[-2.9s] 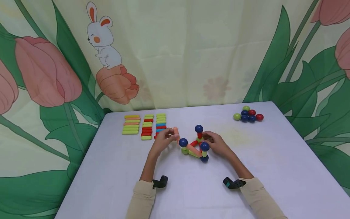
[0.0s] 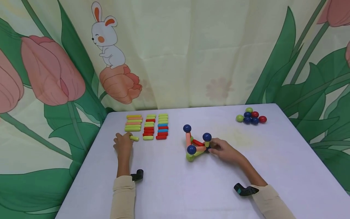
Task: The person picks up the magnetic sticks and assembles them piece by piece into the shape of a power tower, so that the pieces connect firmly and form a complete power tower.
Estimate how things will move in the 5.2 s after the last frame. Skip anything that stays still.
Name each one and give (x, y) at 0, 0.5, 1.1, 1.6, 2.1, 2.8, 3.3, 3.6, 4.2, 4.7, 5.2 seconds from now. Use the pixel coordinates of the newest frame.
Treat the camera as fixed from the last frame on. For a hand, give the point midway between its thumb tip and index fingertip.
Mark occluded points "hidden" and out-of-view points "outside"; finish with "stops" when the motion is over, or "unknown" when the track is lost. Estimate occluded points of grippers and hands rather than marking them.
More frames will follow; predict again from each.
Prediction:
long pink magnetic stick: (189, 139) (187, 147) (189, 152) stops
long lime-green magnetic stick: (132, 137) (138, 130) (182, 132) (187, 135) (190, 138) (191, 139) stops
short lime-green magnetic stick: (148, 138) (148, 138) (148, 138) (148, 138) (148, 138) (148, 138) (148, 138) (149, 139) (155, 133) (151, 135) (156, 127)
left hand: (133, 138) (140, 132) (183, 135) (187, 137) (191, 138) (186, 135) (153, 135) (150, 141) (156, 133) (154, 135) (161, 126)
right hand: (209, 148) (205, 147) (202, 143) (202, 140) (203, 139) (203, 140) (202, 145) (202, 148) (205, 147) stops

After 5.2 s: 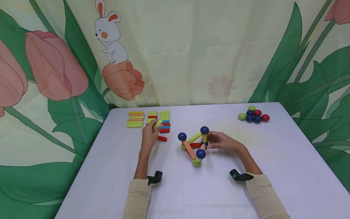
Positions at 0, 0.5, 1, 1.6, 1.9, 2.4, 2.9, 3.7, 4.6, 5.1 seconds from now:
magnetic stick and ball tower: (195, 147) (196, 146) (196, 146) (196, 146) (197, 147) (196, 146) (196, 139) stops
long pink magnetic stick: (203, 147) (203, 147) (203, 147) (203, 147) (204, 147) (203, 149) (198, 145) (196, 144) stops
long pink magnetic stick: (189, 150) (190, 149) (191, 150) (191, 151) (191, 149) (190, 149) (189, 134) (189, 134) hidden hidden
short lime-green magnetic stick: (158, 124) (183, 124) (191, 129) (196, 132) (195, 133) (196, 133) (199, 128) stops
short red magnetic stick: (162, 139) (162, 139) (162, 139) (162, 139) (162, 139) (163, 140) (170, 132) (186, 129) stops
left hand: (163, 123) (188, 125) (197, 128) (199, 133) (191, 126) (167, 143) (173, 132) (189, 129) (183, 125) (168, 131)
right hand: (207, 142) (207, 134) (207, 132) (207, 132) (206, 140) (204, 146) (204, 147) (203, 147) (204, 148) (207, 143)

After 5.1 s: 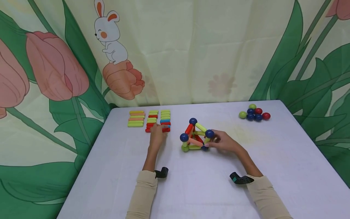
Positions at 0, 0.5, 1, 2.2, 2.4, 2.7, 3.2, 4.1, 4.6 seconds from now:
short red magnetic stick: (166, 130) (170, 131) (182, 125) (195, 138) (195, 139) stops
short light-blue magnetic stick: (166, 127) (166, 127) (166, 127) (166, 127) (166, 127) (166, 127) (166, 127) (169, 132) (178, 125)
left hand: (169, 131) (172, 133) (185, 126) (200, 137) (200, 138) (200, 139) (192, 131) (170, 134) (181, 127)
right hand: (208, 142) (211, 137) (214, 134) (210, 137) (210, 138) (210, 139) (210, 142) (205, 152) (205, 152)

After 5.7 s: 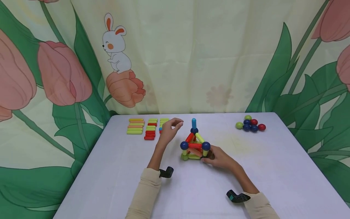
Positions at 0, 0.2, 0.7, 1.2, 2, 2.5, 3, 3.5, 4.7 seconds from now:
magnetic stick and ball tower: (195, 145) (195, 145) (196, 145) (195, 145) (195, 145) (197, 140) (197, 138) (194, 142) (194, 142)
long pink magnetic stick: (195, 152) (196, 152) (196, 152) (196, 152) (196, 152) (197, 147) (194, 144) hidden hidden
short red magnetic stick: (189, 138) (190, 138) (190, 138) (190, 138) (190, 138) (193, 133) (195, 129) (194, 132) (194, 132)
short red magnetic stick: (195, 146) (196, 145) (196, 145) (196, 145) (196, 146) (197, 141) (194, 138) (187, 139) (187, 136)
short light-blue magnetic stick: (194, 123) (194, 123) (194, 123) (194, 123) (194, 123) (199, 119) (206, 120) (205, 127) (205, 127)
short red magnetic stick: (149, 138) (150, 139) (150, 141) (171, 136) (183, 138) (185, 132) (186, 124) stops
short red magnetic stick: (150, 135) (150, 135) (150, 135) (150, 135) (150, 135) (152, 135) (152, 140) (181, 139) (190, 140)
left hand: (184, 123) (167, 130) (153, 143) (173, 137) (186, 139) (158, 135) (154, 141) (183, 139) (195, 147)
right hand: (204, 158) (204, 157) (204, 157) (204, 157) (203, 156) (204, 152) (202, 155) (196, 158) (237, 124)

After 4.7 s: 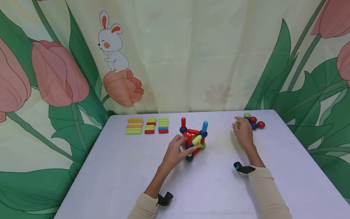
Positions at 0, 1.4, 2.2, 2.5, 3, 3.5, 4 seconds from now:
short lime-green magnetic stick: (197, 140) (194, 147) (194, 146) (195, 144) (195, 143) (202, 144) (203, 144)
short red magnetic stick: (193, 131) (191, 137) (191, 137) (187, 137) (188, 139) (190, 143) (190, 142)
short red magnetic stick: (186, 136) (201, 140) (201, 140) (197, 136) stops
short light-blue magnetic stick: (205, 127) (207, 144) (207, 143) (207, 135) (207, 133) (209, 130) (209, 130)
short red magnetic stick: (183, 123) (199, 125) (198, 126) (189, 123) (187, 124) (186, 129) (186, 130)
short red magnetic stick: (190, 140) (183, 138) (184, 138) (185, 141) (186, 140) (196, 145) (197, 146)
lime-green magnetic ball: (238, 123) (201, 116) (200, 117) (190, 115) (187, 115) (186, 120) (186, 121)
dark blue magnetic ball: (246, 126) (246, 126) (245, 125) (244, 125) (234, 126) (219, 119) (211, 122)
left hand: (195, 147) (189, 144) (191, 146) (192, 145) (192, 148) (188, 140) (190, 137)
right hand: (236, 122) (202, 116) (237, 118) (245, 123) (235, 125) (220, 119) (212, 122)

